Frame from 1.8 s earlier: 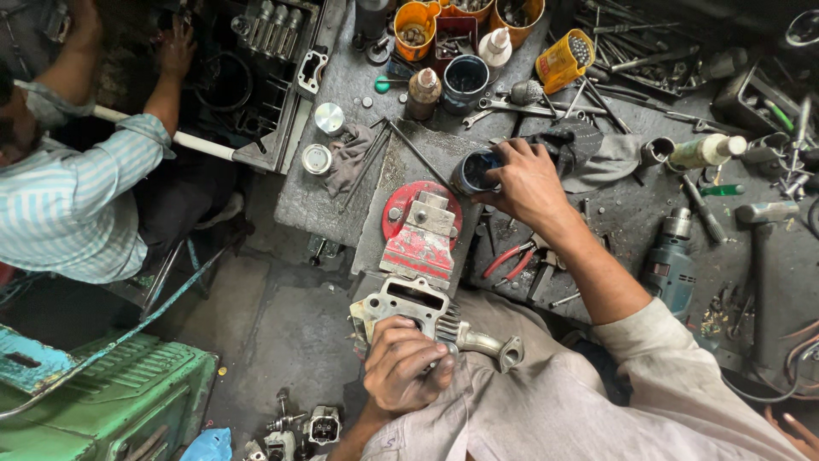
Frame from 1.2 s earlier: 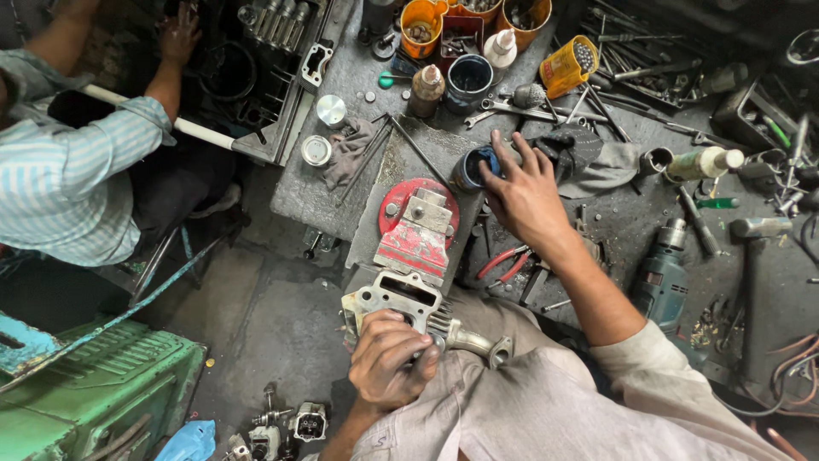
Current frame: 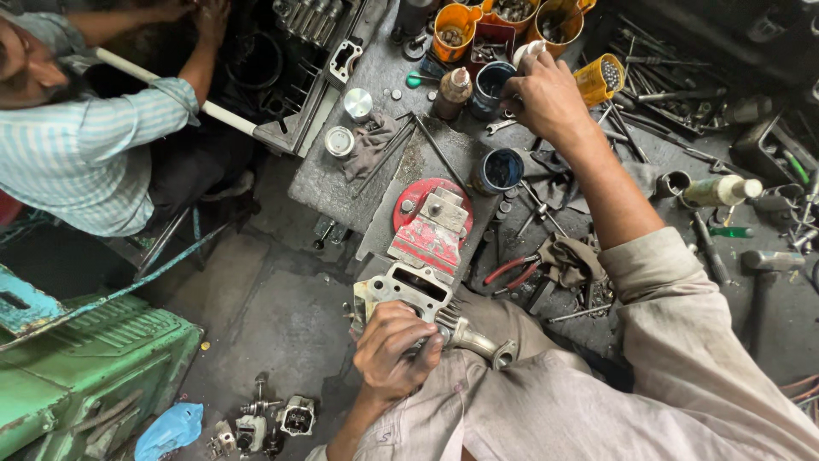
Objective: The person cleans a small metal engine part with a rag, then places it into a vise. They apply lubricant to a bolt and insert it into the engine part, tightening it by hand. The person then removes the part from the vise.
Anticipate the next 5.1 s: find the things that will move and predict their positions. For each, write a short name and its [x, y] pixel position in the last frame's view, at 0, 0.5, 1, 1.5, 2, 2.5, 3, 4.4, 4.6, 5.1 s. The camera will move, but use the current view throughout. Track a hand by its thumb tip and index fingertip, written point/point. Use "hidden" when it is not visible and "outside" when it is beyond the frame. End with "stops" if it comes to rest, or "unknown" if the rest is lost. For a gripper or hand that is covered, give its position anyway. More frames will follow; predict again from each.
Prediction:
small steel engine valve: hidden hidden hidden hidden [419, 331] [625, 409] [613, 448] [510, 380] [536, 429] [514, 391]
left hand: [441, 334]/[427, 325] [448, 335]/[434, 327] [447, 334]/[432, 324] [448, 333]/[434, 325] [427, 317]/[419, 314] [600, 418]/[602, 430] [578, 408]/[582, 432] [532, 428]/[486, 422] [540, 436]/[493, 425] [533, 431]/[483, 423]
right hand: [505, 112]/[505, 93] [518, 109]/[507, 90] [507, 113]/[506, 92] [508, 111]/[513, 81] [693, 228]/[582, 183] [665, 397]/[584, 310] [595, 410]/[560, 320] [504, 387]/[515, 350] [509, 392]/[536, 336] [504, 388]/[515, 368]

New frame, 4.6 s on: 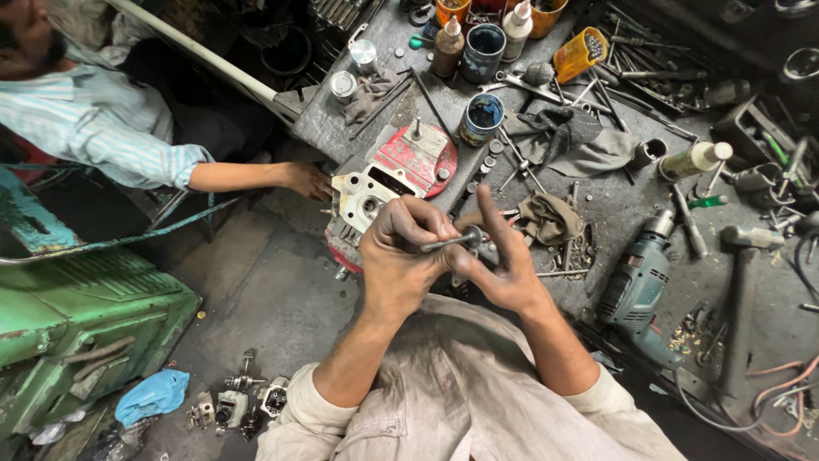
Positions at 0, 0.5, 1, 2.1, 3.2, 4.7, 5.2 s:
small steel engine valve: [459, 239] [453, 234] [444, 228] [369, 207] [380, 210] stops
long thin dark metal rod: [433, 106] [433, 106] [433, 106] [433, 106] [436, 111] [481, 125] [484, 238]
left hand: [464, 251]/[424, 242] [458, 247]/[416, 242] [445, 238]/[407, 236] [348, 264]/[343, 274] [358, 236]/[346, 239] [378, 257]/[366, 261] [468, 226]/[496, 203]
right hand: [456, 263]/[478, 193] [454, 268]/[459, 226] [475, 306]/[467, 228] [374, 200]/[367, 181] [464, 170]/[460, 153] [501, 159]/[498, 166] [504, 225]/[497, 225]

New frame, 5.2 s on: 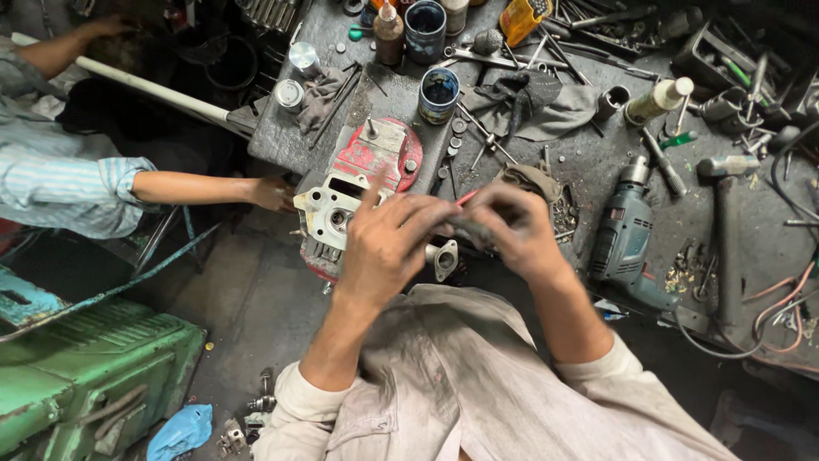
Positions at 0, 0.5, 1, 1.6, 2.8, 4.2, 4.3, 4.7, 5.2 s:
left hand: [434, 227]/[455, 200] [432, 269]/[424, 236] [359, 274]/[341, 218] [345, 277]/[351, 226] [349, 267]/[340, 239] [359, 274]/[353, 246] [359, 263]/[358, 238] [352, 260]/[353, 213] [346, 251]/[350, 227]
right hand: [470, 218]/[465, 218] [492, 181]/[478, 165] [399, 250]/[396, 245] [395, 233]/[384, 228] [400, 244]/[400, 243] [399, 257]/[392, 248] [398, 254]/[391, 241] [398, 260]/[394, 249] [403, 251]/[401, 243]

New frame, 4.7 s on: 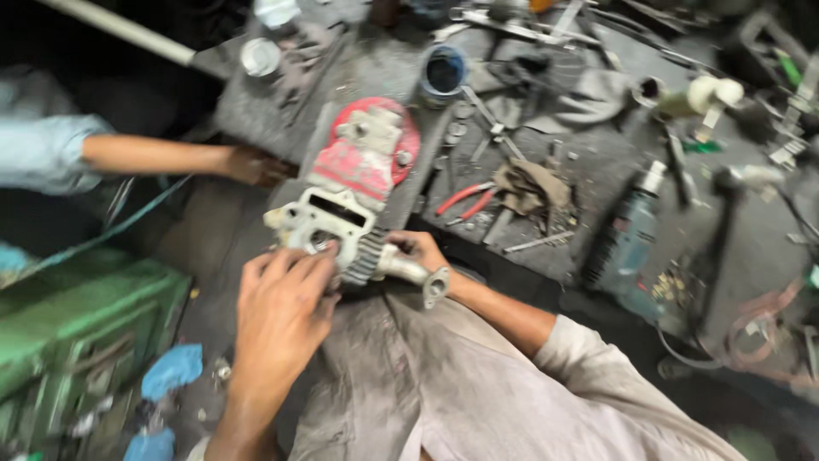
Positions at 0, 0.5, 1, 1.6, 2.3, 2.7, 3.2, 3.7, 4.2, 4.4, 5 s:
left hand: [332, 303]/[334, 250] [325, 293]/[330, 269] [332, 305]/[335, 262] [340, 323]/[333, 306] [316, 314]/[313, 288] [316, 309]/[316, 282] [315, 308]/[321, 283] [321, 304]/[327, 277] [330, 303]/[334, 280] [331, 303]/[334, 282] [331, 300]/[328, 288]
right hand: [385, 264]/[380, 249] [390, 257]/[389, 245] [379, 251]/[368, 244] [394, 252]/[387, 233] [395, 251]/[390, 243] [396, 260]/[388, 244] [397, 263]/[382, 258] [391, 268]/[374, 263] [383, 269]/[367, 259] [376, 271]/[361, 248] [384, 265]/[378, 246]

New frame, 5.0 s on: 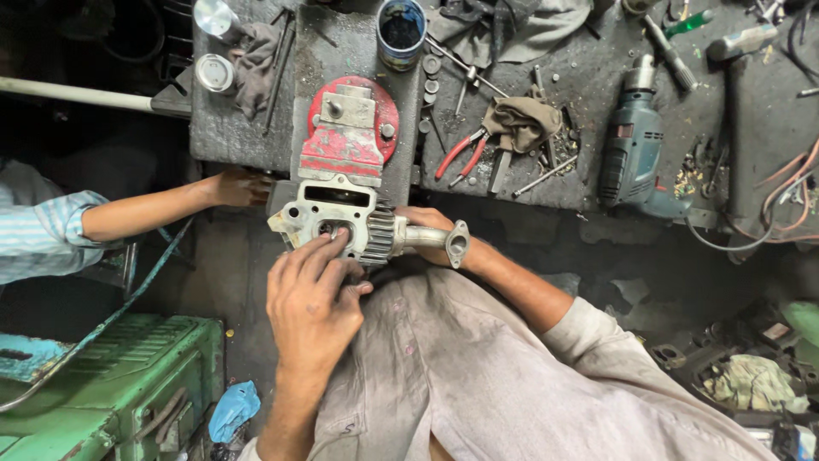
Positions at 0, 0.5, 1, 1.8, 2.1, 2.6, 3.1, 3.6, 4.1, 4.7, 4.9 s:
left hand: [358, 284]/[352, 273] [351, 284]/[348, 268] [351, 287]/[349, 271] [361, 292]/[353, 270] [360, 293]/[350, 272] [353, 293]/[347, 273] [355, 290]/[349, 261] [352, 286]/[351, 277] [340, 294]/[328, 267] [342, 238]/[340, 174] [344, 238]/[345, 168]
right hand: [400, 242]/[388, 224] [404, 245]/[379, 236] [400, 253]/[390, 246] [396, 248]/[378, 231] [401, 234]/[396, 224] [395, 228]/[385, 222] [397, 241]/[388, 229] [396, 242]/[387, 236] [397, 239]/[387, 223] [392, 244]/[379, 234] [398, 248]/[382, 230]

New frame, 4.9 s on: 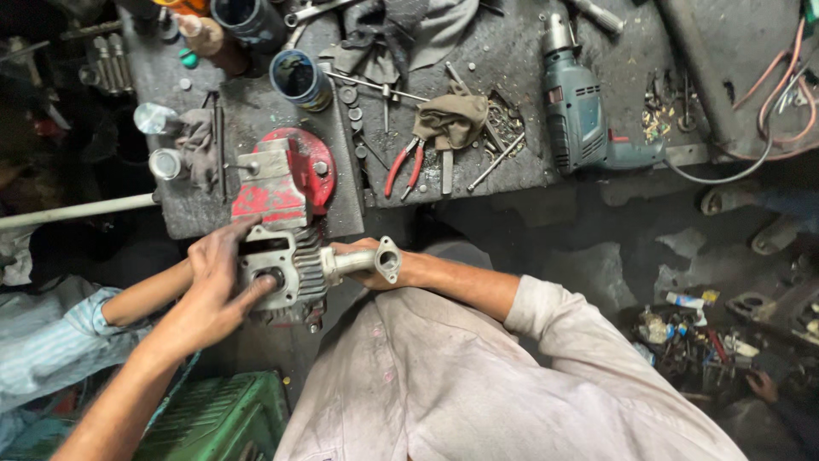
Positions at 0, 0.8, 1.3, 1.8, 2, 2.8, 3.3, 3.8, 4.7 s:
left hand: [272, 284]/[253, 222] [283, 281]/[265, 224] [284, 283]/[263, 229] [247, 251]/[241, 220] [201, 256]/[190, 235] [214, 193]/[199, 172] [202, 187]/[214, 132] [181, 220]/[162, 188] [335, 308]/[242, 287]
right hand: [346, 276]/[322, 264] [355, 278]/[339, 264] [353, 280]/[331, 258] [359, 265]/[337, 248] [360, 255]/[332, 253] [361, 258]/[350, 257] [366, 259]/[360, 257] [358, 258]/[346, 250] [375, 265]/[367, 245]

